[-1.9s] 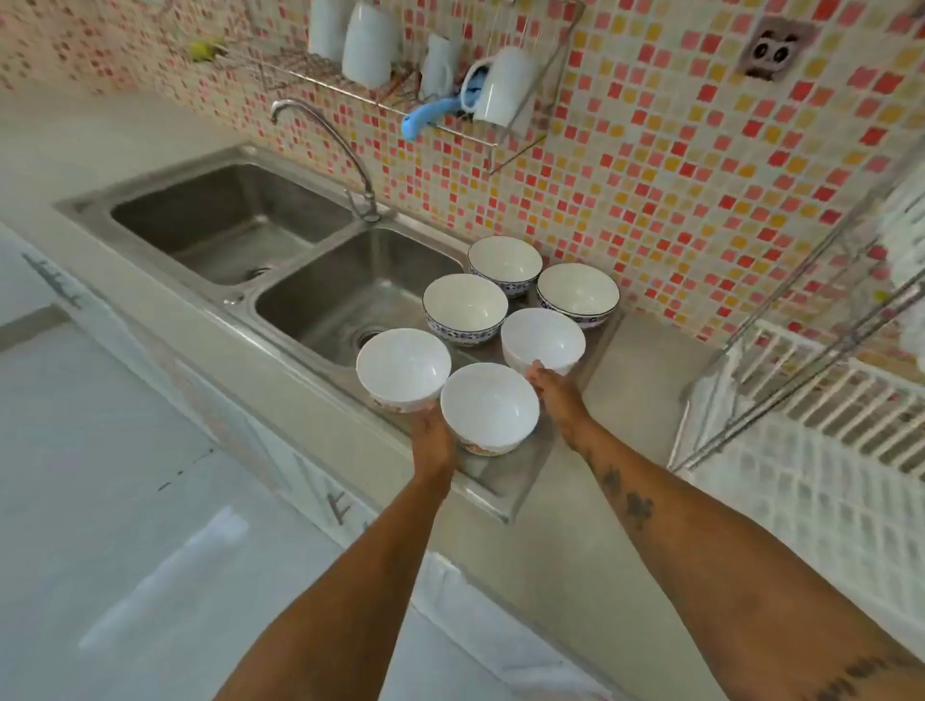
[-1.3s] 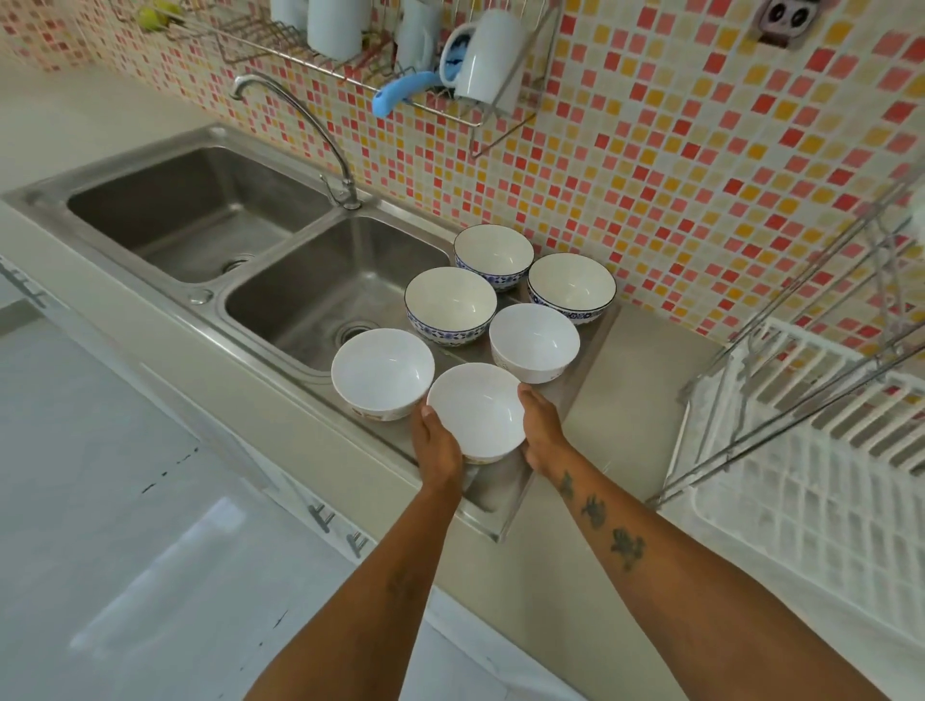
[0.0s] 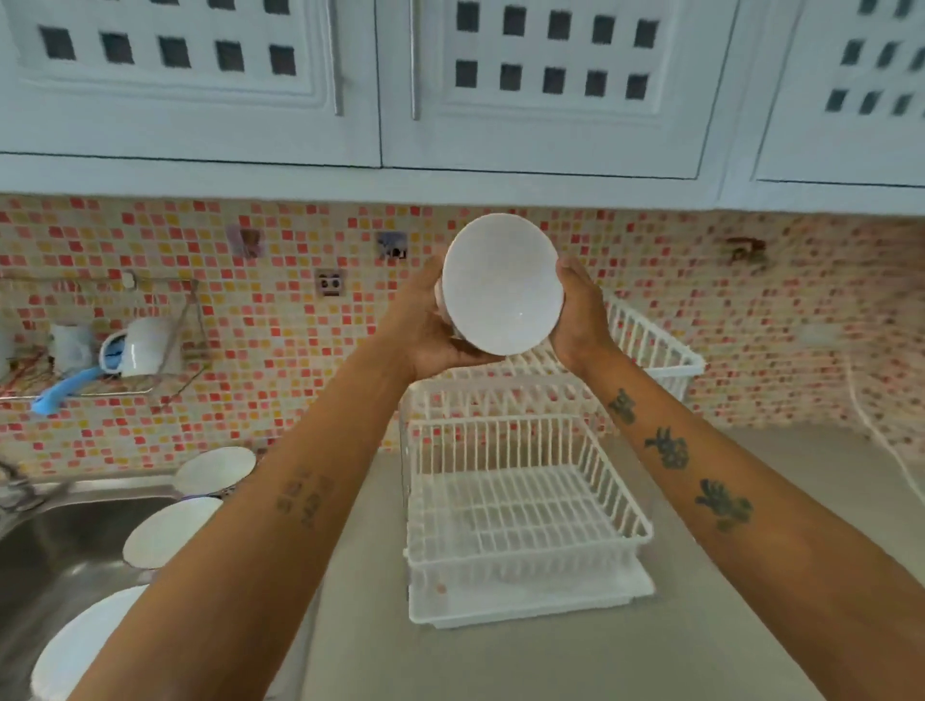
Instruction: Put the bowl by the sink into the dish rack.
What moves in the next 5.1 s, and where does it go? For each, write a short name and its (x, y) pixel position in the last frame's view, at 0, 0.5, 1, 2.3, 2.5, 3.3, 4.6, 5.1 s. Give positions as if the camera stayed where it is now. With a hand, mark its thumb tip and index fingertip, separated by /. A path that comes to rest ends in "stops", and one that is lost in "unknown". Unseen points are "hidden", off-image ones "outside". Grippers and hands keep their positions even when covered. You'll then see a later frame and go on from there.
white bowl with cartoon print: (500, 285) (583, 319) (595, 357) hidden hidden hidden (552, 352) (552, 352)
white bowl with cartoon print: (81, 643) (81, 643) (81, 643) (81, 643) (81, 643) (93, 656) (428, 291) (536, 283)
left hand: (453, 256)/(486, 280) (589, 334)/(568, 301) (589, 383)/(583, 330) (12, 441)/(38, 456) outside (7, 656)/(51, 648) (416, 263)/(442, 278) (526, 250)/(534, 272)
right hand: (556, 261)/(534, 255) (610, 277)/(594, 317) (600, 340)/(601, 343) (126, 422)/(136, 437) (112, 526)/(115, 538) (140, 584)/(139, 598) (488, 254)/(492, 258) (598, 259)/(581, 268)

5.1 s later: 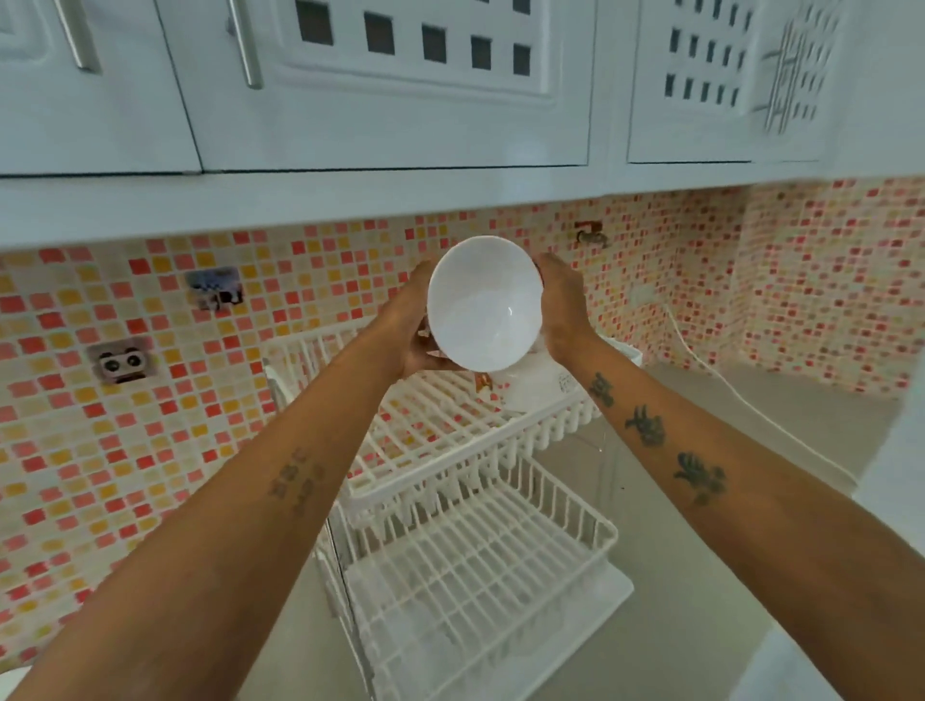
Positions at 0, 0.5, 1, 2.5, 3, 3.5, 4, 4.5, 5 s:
white bowl with cartoon print: (484, 304) (516, 308) (530, 367) (522, 370) stops
white bowl with bear print: outside outside outside outside outside outside outside (58, 650) (228, 359)
left hand: (452, 262)/(460, 288) (537, 320)/(499, 296) (541, 381)/(510, 341) (130, 356)/(163, 384) outside outside outside outside/(22, 680) (173, 349)/(223, 347)
right hand: (534, 260)/(517, 273) (538, 276)/(532, 295) (521, 326)/(529, 328) (213, 308)/(206, 333) outside/(45, 615) outside outside (150, 605)/(143, 566) (321, 337)/(316, 283)

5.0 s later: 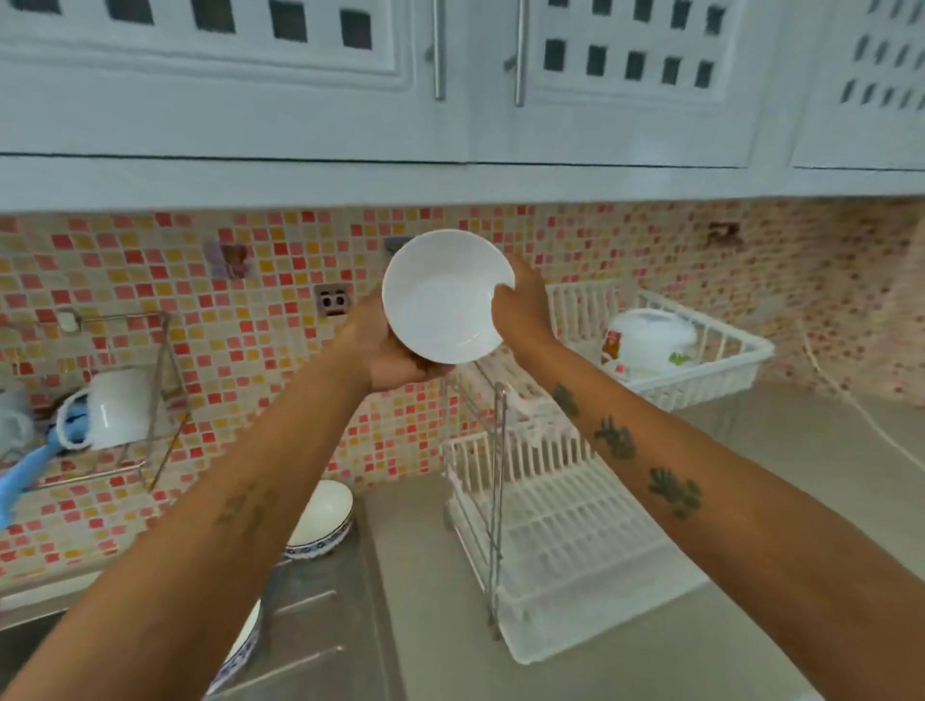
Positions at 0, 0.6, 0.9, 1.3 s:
white bowl with bear print: (447, 296) (630, 279) (649, 288) (647, 320)
left hand: (419, 284)/(446, 288) (603, 243)/(598, 263) (653, 301)/(621, 266) (654, 335)/(625, 297)
right hand: (504, 291)/(500, 252) (685, 248)/(646, 268) (696, 246)/(652, 279) (654, 285)/(648, 305)

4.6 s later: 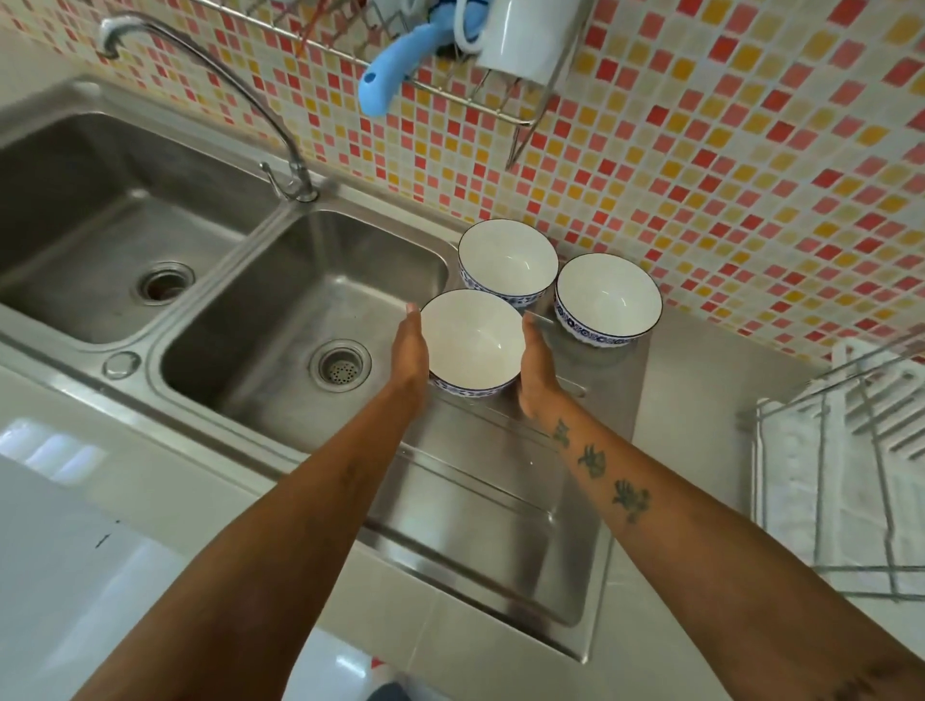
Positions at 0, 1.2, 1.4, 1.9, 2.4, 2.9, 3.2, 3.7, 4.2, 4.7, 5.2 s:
blue floral ceramic bowl: (471, 343) hidden hidden hidden outside outside outside stops

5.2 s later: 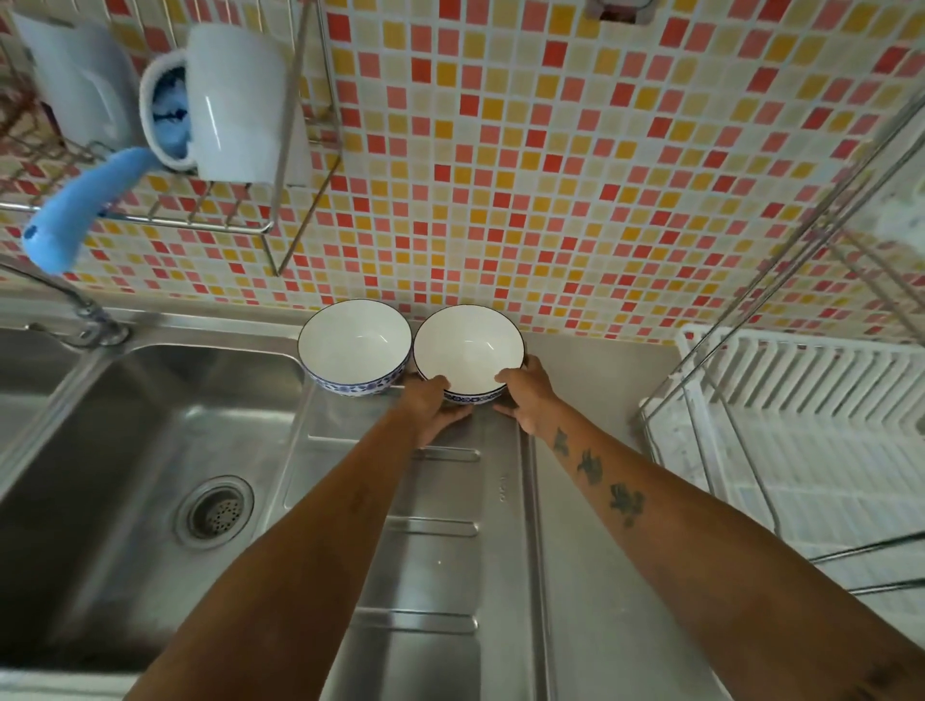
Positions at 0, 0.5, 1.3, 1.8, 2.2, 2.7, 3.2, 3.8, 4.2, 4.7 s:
blue banded ceramic bowl: (468, 353) (491, 292) hidden hidden outside outside outside outside outside hidden
left hand: (452, 390)/(440, 362) (463, 331)/(461, 319) unknown
right hand: (496, 380)/(507, 359) (546, 339)/(546, 293) unknown

